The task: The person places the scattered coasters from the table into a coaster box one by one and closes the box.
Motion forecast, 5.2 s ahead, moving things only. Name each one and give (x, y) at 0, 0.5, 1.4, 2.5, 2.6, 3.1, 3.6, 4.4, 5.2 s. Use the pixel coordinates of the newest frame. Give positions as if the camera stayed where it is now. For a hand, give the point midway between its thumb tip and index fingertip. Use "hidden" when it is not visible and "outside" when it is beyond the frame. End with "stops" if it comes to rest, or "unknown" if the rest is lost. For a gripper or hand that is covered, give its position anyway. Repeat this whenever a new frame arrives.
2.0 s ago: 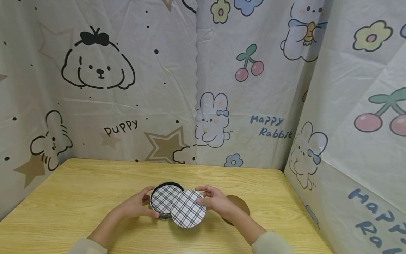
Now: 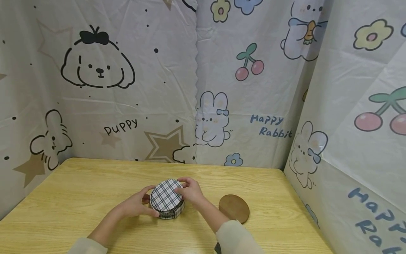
round brown coaster: (234, 209) (234, 209) (234, 209) (232, 209) (232, 209) (232, 209) (227, 205) (204, 195) (177, 194)
right hand: (176, 183) (177, 185) (189, 189) (222, 203) (222, 204) (221, 205) (217, 201) (195, 193) (170, 193)

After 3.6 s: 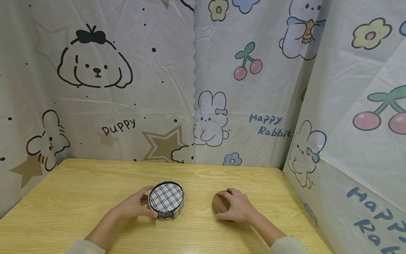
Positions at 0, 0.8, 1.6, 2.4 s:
round brown coaster: (225, 205) (202, 195) (176, 194) (162, 195)
right hand: (216, 201) (193, 194) (169, 193) (154, 194)

